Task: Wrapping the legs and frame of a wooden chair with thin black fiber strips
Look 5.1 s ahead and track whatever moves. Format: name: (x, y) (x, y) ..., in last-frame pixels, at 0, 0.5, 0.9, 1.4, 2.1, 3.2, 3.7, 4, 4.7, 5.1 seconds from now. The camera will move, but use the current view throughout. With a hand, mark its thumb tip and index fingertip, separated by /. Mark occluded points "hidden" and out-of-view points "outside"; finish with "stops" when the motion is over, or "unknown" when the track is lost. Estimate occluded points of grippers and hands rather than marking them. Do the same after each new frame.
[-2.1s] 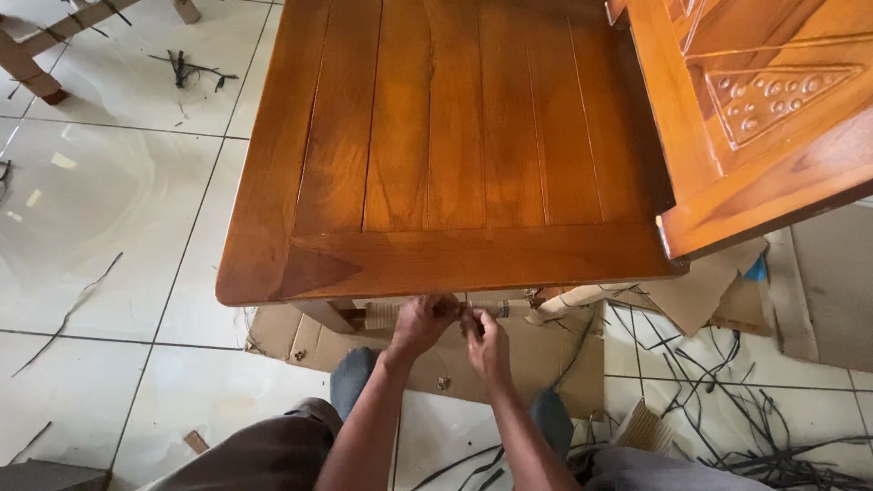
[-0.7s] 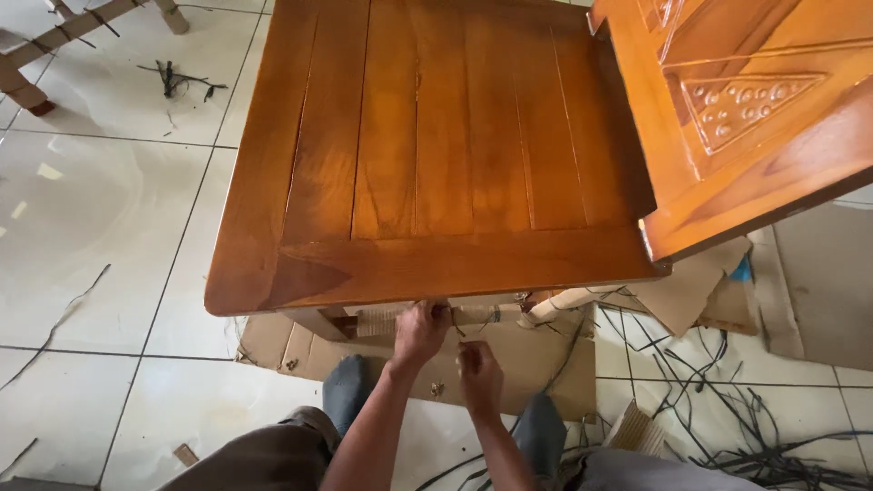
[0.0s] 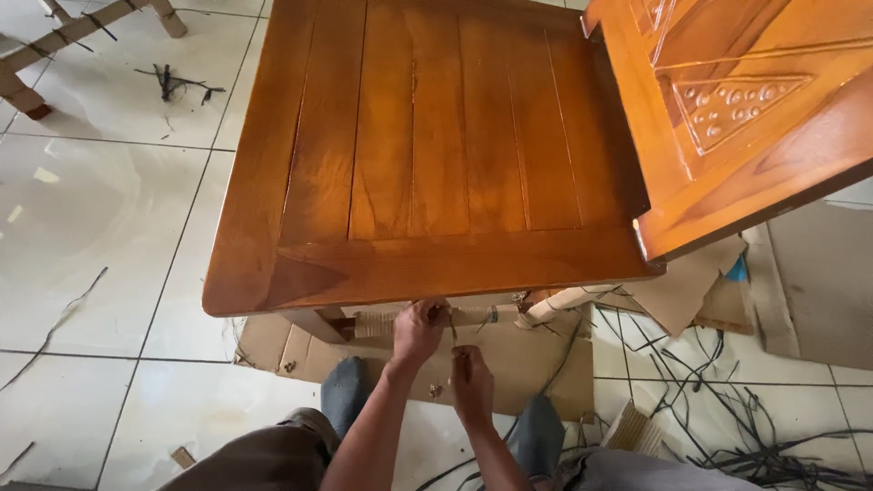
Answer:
corrugated cardboard strip: (630, 432) (630, 432) (630, 432) (630, 432) (630, 432) (630, 432) (630, 432) outside outside outside
left hand: (445, 315)/(444, 309) (445, 310)/(442, 307) (448, 308)/(449, 302) (440, 383)/(442, 379) (476, 411)/(472, 410) (551, 447)/(545, 442) (574, 463)/(567, 462) (572, 457)/(571, 457) (591, 475)/(589, 474) outside/(583, 483)
right hand: (457, 358)/(452, 356) (451, 361)/(450, 361) (442, 378)/(446, 382) (465, 417)/(468, 413) (483, 427)/(481, 431) (505, 463)/(505, 460) (531, 486)/outside outside outside outside

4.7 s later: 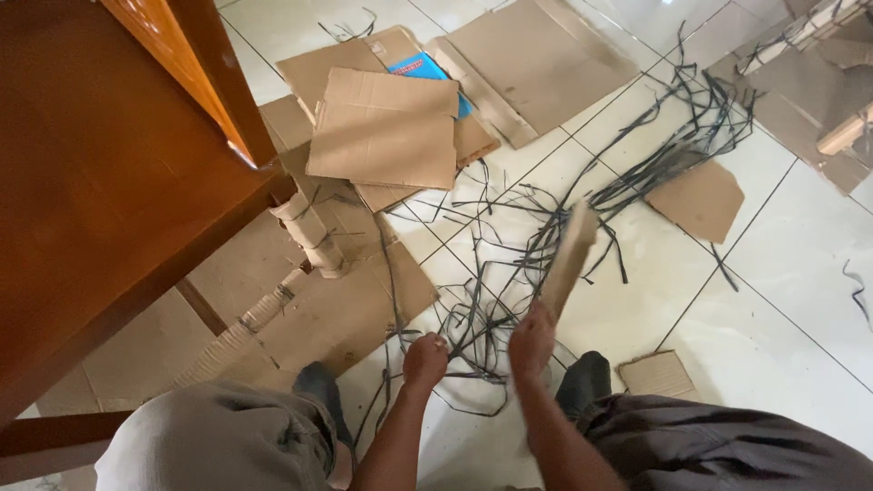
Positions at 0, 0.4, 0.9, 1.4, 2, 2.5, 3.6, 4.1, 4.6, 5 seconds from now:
corrugated cardboard strip: (567, 266) (600, 264) (579, 286) stops
long black fiber strip: hidden hidden hidden hidden hidden (471, 344) (438, 325) (438, 327) (432, 330) (438, 323)
left hand: (440, 347)/(443, 347) (446, 371)/(446, 357) (450, 388)/(457, 386) (456, 391)/(464, 384) (445, 359)/(439, 353) (459, 382)/(460, 363) (436, 311)/(442, 316) (429, 316)/(438, 325) (433, 321)/(443, 330) (434, 313)/(449, 321)
right hand: (526, 318)/(532, 304) (565, 301)/(571, 288) (492, 326)/(487, 324) (484, 337)/(485, 339) (465, 338)/(474, 348) (472, 314)/(474, 305) (442, 334)/(434, 336) (504, 344)/(504, 340) (537, 320)/(537, 314) (551, 279)/(545, 273)

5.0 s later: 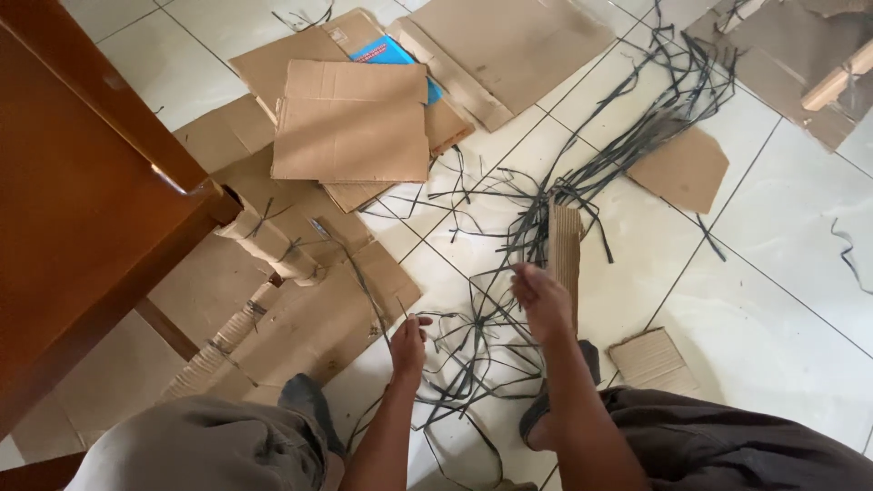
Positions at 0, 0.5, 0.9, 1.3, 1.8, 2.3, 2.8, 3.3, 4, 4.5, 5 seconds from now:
long black fiber strip: (419, 325) (439, 319) (422, 326) (407, 328) (338, 360) (267, 441) (239, 454) outside (211, 475) (245, 439) (200, 471)
left hand: (414, 316)/(431, 322) (426, 301)/(445, 298) (388, 306)/(402, 297) (373, 313)/(391, 310) (322, 342)/(329, 346) (226, 424)/(250, 424) (221, 443)/(252, 443) outside/(192, 478) outside (112, 451)/(69, 438) (107, 461)/(79, 423)
right hand: (529, 271)/(522, 266) (453, 318)/(450, 309) (437, 349)/(433, 341) (412, 332)/(417, 326) (340, 352)/(340, 329) (320, 355)/(319, 354) (196, 439)/(203, 438) (158, 480)/(161, 488) (184, 421)/(188, 424) (232, 426)/(236, 432) (201, 458)/(217, 466)

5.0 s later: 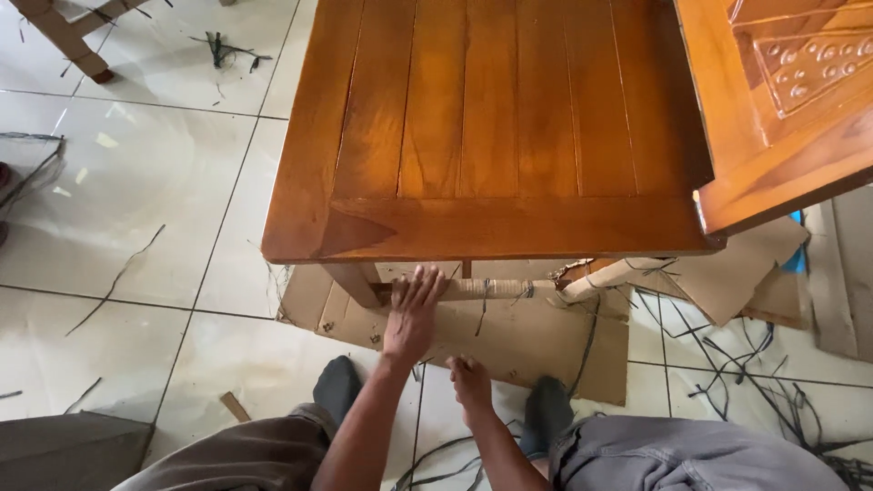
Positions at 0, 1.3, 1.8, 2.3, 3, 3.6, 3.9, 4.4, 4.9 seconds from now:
long black fiber strip: (443, 367) (462, 390) (439, 374) stops
left hand: (425, 308)/(440, 274) (448, 386)/(445, 389) (444, 303)/(447, 280) (441, 292)/(437, 282) (445, 289)/(437, 287) (442, 283)/(439, 288) (440, 283)/(441, 285) (453, 292)/(448, 289) (426, 297)/(429, 288)
right hand: (451, 360)/(455, 376) (493, 346)/(486, 349) (449, 358)/(451, 375) (457, 320)/(454, 327) (455, 295)/(451, 303) (455, 284)/(457, 306) (452, 286)/(458, 307) (453, 289)/(462, 308) (454, 300)/(461, 309)

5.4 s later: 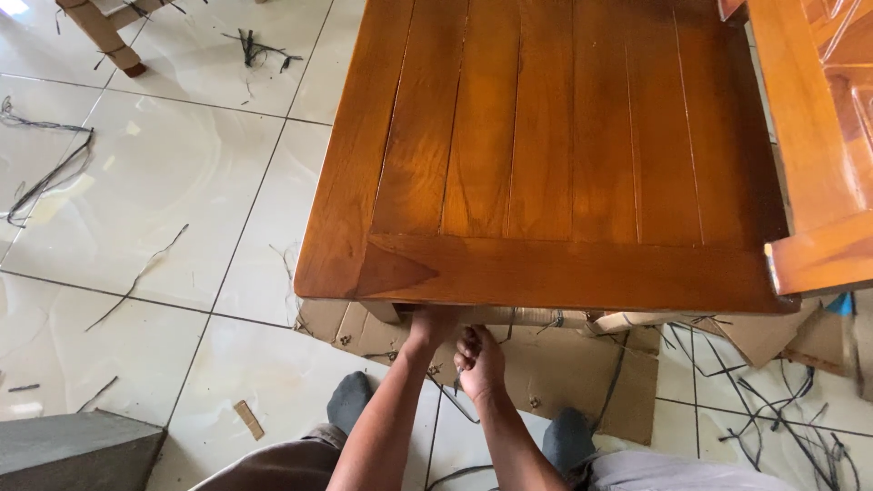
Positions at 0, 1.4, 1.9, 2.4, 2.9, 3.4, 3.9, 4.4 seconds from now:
long black fiber strip: (454, 398) (462, 349) (461, 349) (460, 343) (465, 333) (472, 316) stops
left hand: (452, 307)/(449, 316) (456, 347)/(456, 348) (464, 352)/(460, 351) (460, 359)/(463, 342) (469, 337)/(459, 334) (463, 321)/(472, 310) (464, 312)/(468, 313) (459, 308)/(465, 306)
right hand: (474, 327)/(477, 334) (468, 361)/(461, 359) (475, 337)/(479, 337) (474, 329)/(473, 331) (473, 336)/(463, 330) (474, 325)/(470, 317) (474, 313)/(480, 313) (468, 326)/(460, 318)

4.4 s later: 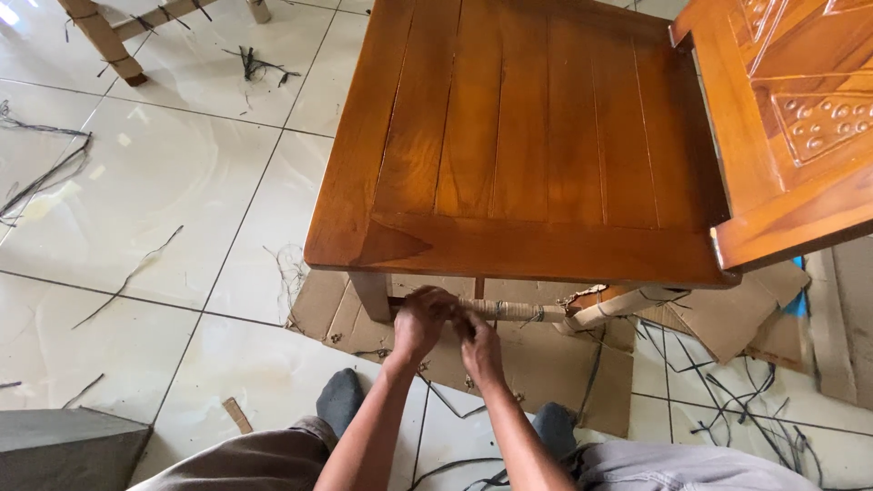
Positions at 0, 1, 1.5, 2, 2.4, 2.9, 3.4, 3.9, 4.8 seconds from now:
left hand: (450, 308)/(455, 306) (454, 319)/(457, 312) (452, 314)/(453, 311) (455, 316)/(455, 305) (459, 307)/(459, 305) (450, 291)/(448, 296) (440, 296)/(440, 310) (447, 286)/(451, 292) (452, 308)/(464, 305)
right hand: (458, 326)/(451, 318) (465, 314)/(463, 325) (468, 315)/(467, 322) (469, 306)/(467, 318) (465, 314)/(461, 323) (463, 316)/(457, 317) (463, 328)/(459, 323) (468, 322)/(460, 318) (463, 310)/(461, 313)

